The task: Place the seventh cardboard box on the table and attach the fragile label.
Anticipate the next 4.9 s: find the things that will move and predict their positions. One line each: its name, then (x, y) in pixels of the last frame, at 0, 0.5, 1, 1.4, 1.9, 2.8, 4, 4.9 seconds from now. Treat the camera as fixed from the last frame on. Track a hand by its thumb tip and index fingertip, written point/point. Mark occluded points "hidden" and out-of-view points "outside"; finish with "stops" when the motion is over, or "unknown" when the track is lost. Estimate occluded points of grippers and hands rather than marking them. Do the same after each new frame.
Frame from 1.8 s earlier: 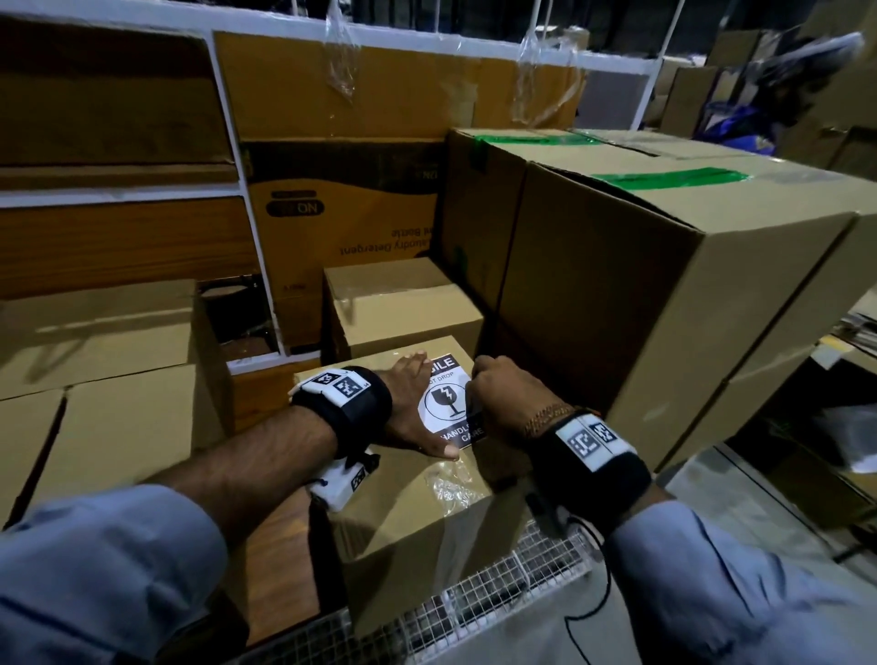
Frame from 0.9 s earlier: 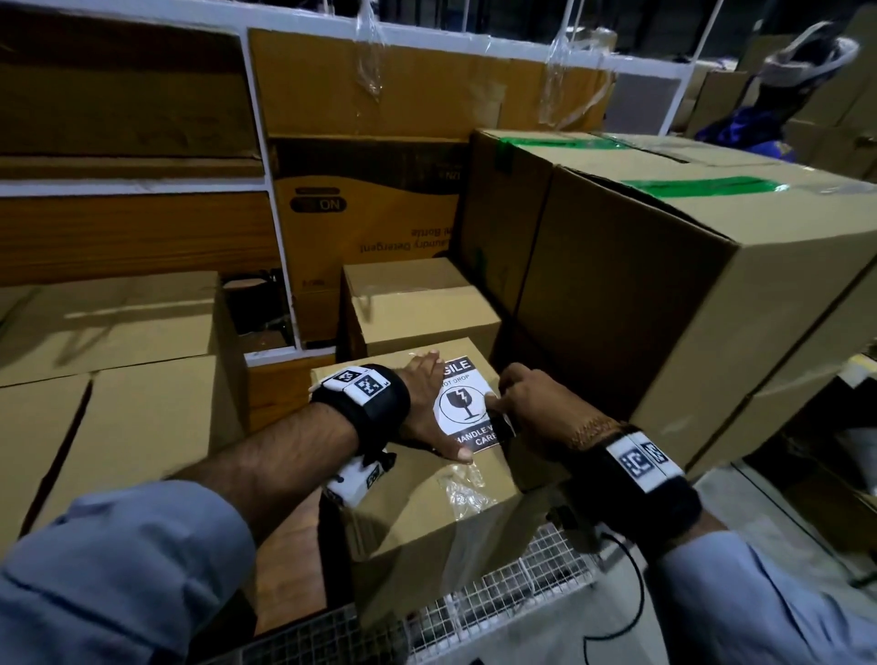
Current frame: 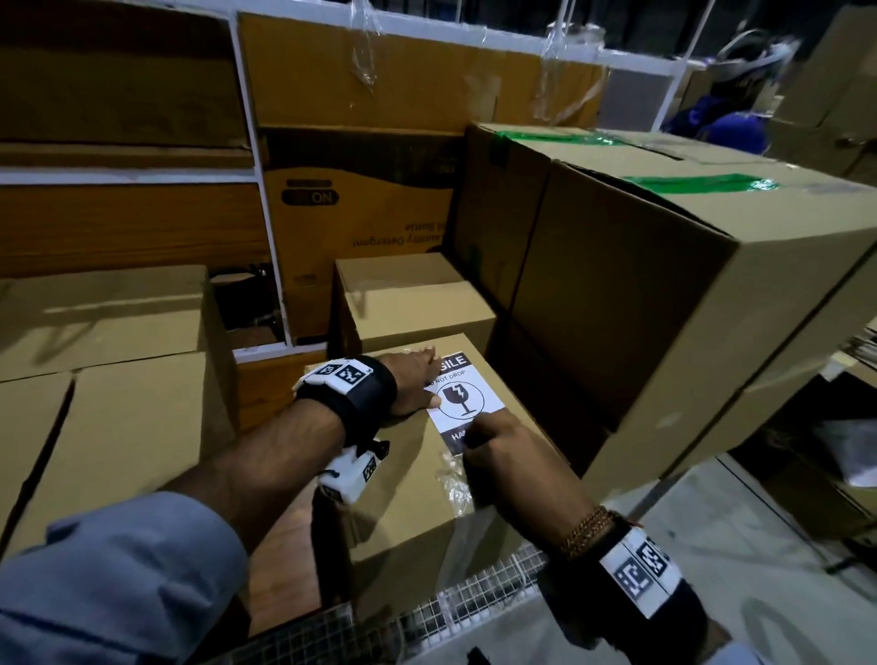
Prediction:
left hand: (439, 395)/(439, 351) (425, 382)/(432, 354) (391, 358)/(422, 351) (377, 359)/(399, 332) (384, 360)/(406, 339) (427, 390)/(410, 330) (424, 386)/(414, 320) (424, 387)/(413, 321)
right hand: (462, 488)/(465, 477) (454, 468)/(441, 444) (438, 426)/(423, 395) (430, 397)/(407, 373) (474, 376)/(464, 362) (494, 428)/(499, 419) (447, 406)/(453, 383) (461, 418)/(460, 386)

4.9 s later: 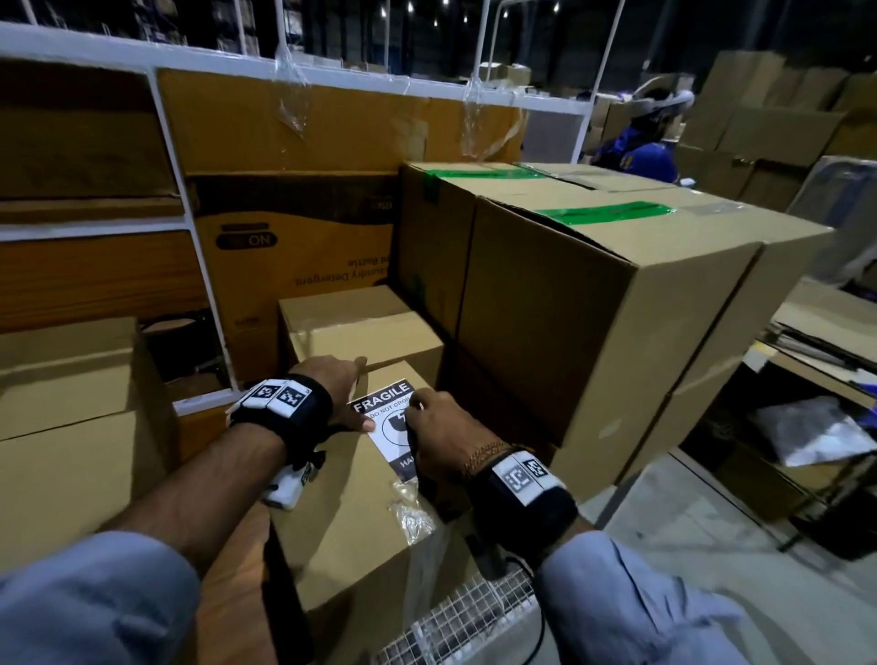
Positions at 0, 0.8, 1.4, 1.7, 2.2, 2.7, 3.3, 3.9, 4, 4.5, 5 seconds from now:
taped cardboard box with fragile label: (373, 518) (373, 518) (373, 518) (373, 518) (373, 518) (373, 518) (373, 518) (373, 518) (373, 518) (385, 514) (393, 513)
left hand: (374, 422)/(359, 356) (375, 420)/(355, 359) (374, 424)/(351, 372) (374, 424)/(348, 377) (375, 420)/(355, 363) (376, 421)/(355, 364) (375, 424)/(349, 379) (376, 426)/(354, 376) (374, 423)/(354, 380) (320, 454)/(267, 411) (330, 543)/(266, 494)
right hand: (412, 450)/(410, 418) (435, 461)/(422, 417) (418, 486)/(408, 457) (428, 475)/(429, 464) (388, 438)/(395, 394) (407, 433)/(397, 384) (437, 475)/(430, 429) (421, 505)/(401, 487) (438, 509)/(395, 489) (439, 466)/(468, 413) (455, 489)/(488, 434)

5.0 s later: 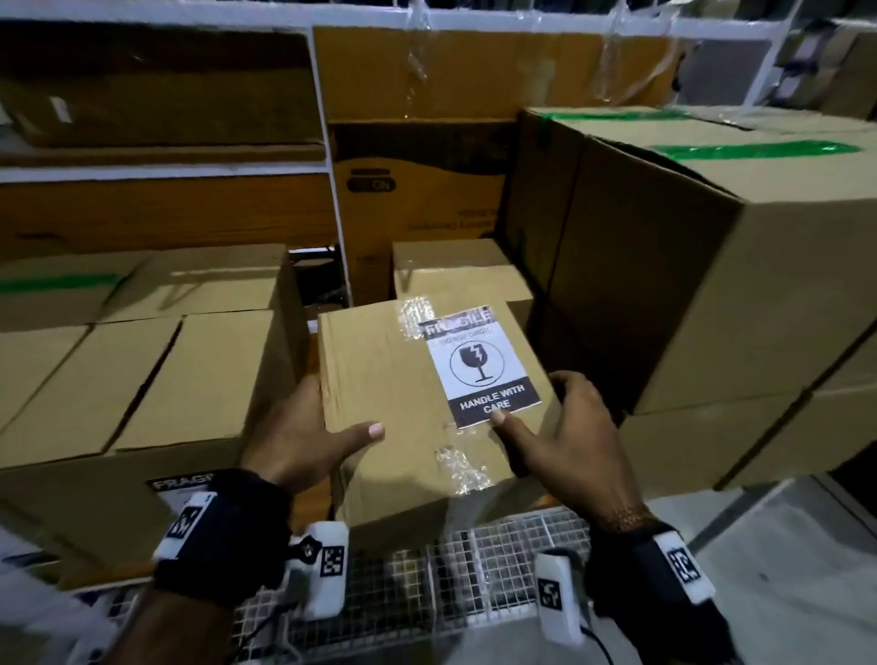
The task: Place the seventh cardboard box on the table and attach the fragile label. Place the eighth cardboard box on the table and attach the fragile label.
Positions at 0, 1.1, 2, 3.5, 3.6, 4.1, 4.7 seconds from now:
taped cardboard box with fragile label: (436, 418) outside outside outside outside outside outside
left hand: (382, 429)/(344, 381) outside outside outside outside outside outside
right hand: (496, 414)/(547, 378) outside outside outside outside outside outside

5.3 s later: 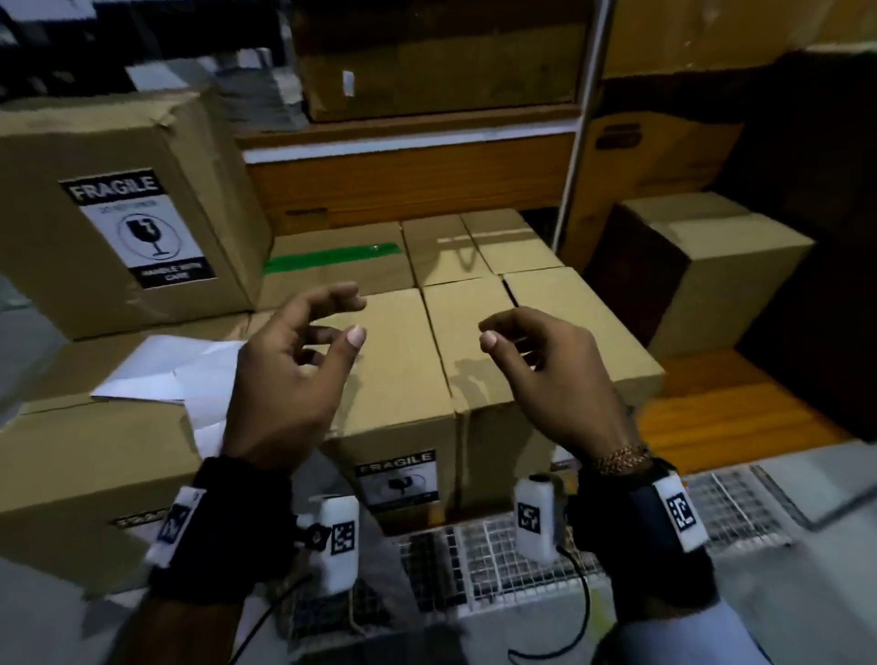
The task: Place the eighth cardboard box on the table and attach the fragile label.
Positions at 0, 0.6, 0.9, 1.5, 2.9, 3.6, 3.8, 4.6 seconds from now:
small plain cardboard box: (699, 274) (699, 274) (699, 274) (699, 274) (674, 314) (666, 318) (653, 305) (655, 341)
left hand: (355, 329)/(356, 290) (664, 398)/(684, 359) (747, 328)/(749, 295) (720, 256)/(691, 230) (681, 260)/(647, 237) (688, 254)/(651, 240) (682, 258)/(632, 253) (724, 284)/(668, 271)
right hand: (490, 332)/(484, 325) (802, 427)/(786, 408) (843, 353)/(837, 334) (764, 274)/(800, 231) (806, 266)/(834, 230) (828, 259)/(810, 261) (863, 228)/(843, 219) (784, 279)/(788, 262)

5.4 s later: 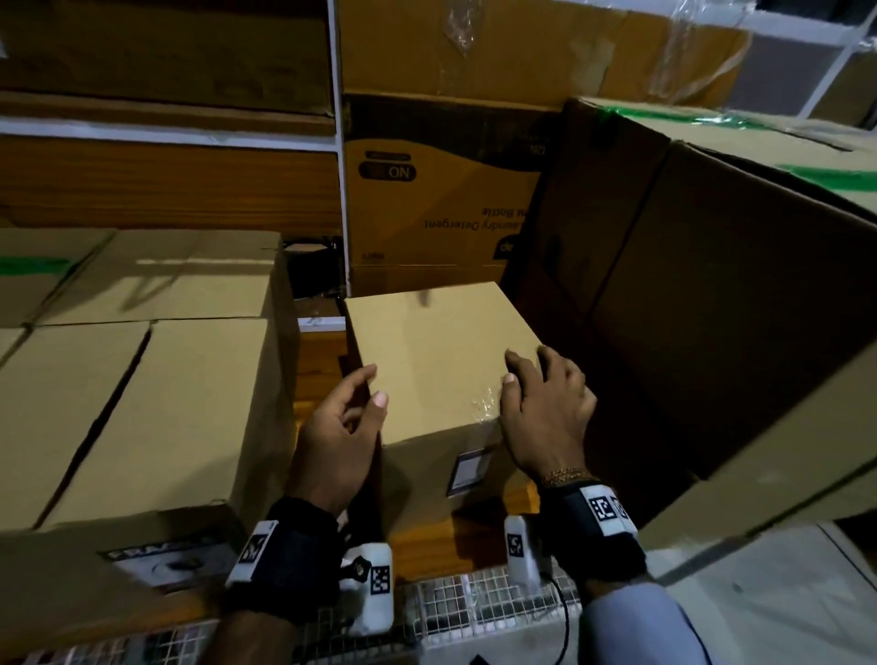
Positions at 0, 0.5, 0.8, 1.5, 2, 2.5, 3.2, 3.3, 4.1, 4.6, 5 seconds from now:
small plain cardboard box: (441, 398) (479, 377) stops
left hand: (380, 393)/(375, 361) (113, 404)/(122, 362) outside outside outside outside outside outside outside outside outside
right hand: (511, 375)/(511, 353) (330, 386)/(348, 356) outside outside outside outside outside outside outside outside outside

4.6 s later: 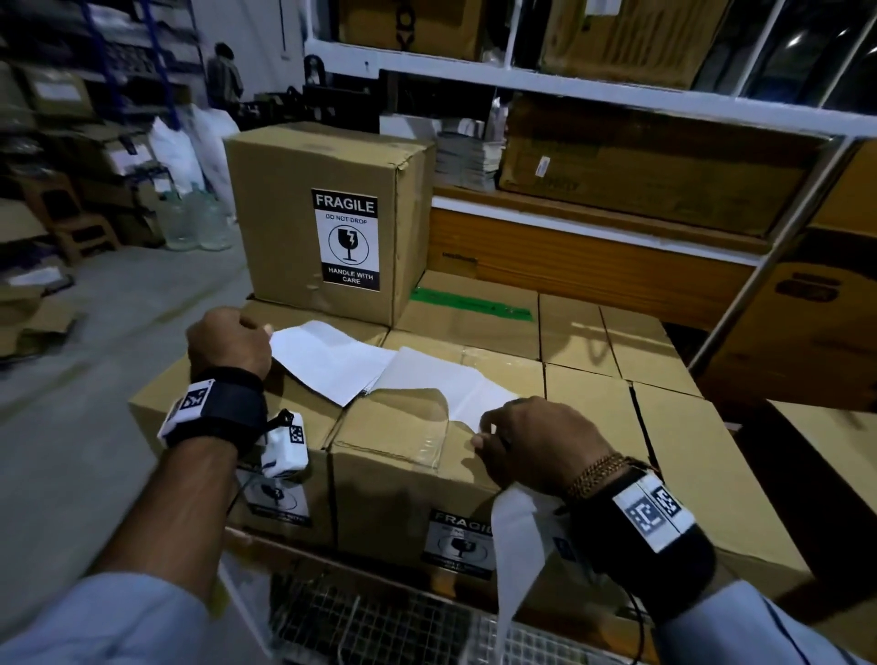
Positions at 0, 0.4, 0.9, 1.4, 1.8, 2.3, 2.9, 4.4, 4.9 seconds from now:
white label backing strip: (463, 391) (465, 390) (502, 416) (502, 416) (502, 416) hidden hidden hidden hidden
fragile label sticker: (308, 352) (312, 292) (540, 347) (716, 376) outside outside outside outside outside
left hand: (263, 327)/(254, 335) (297, 244)/(291, 236) (527, 360)/(524, 335) (733, 483)/(712, 400) outside outside outside outside outside
right hand: (472, 432)/(488, 438) (484, 404)/(488, 395) (604, 348)/(566, 375) (762, 410)/(755, 402) outside outside outside outside outside

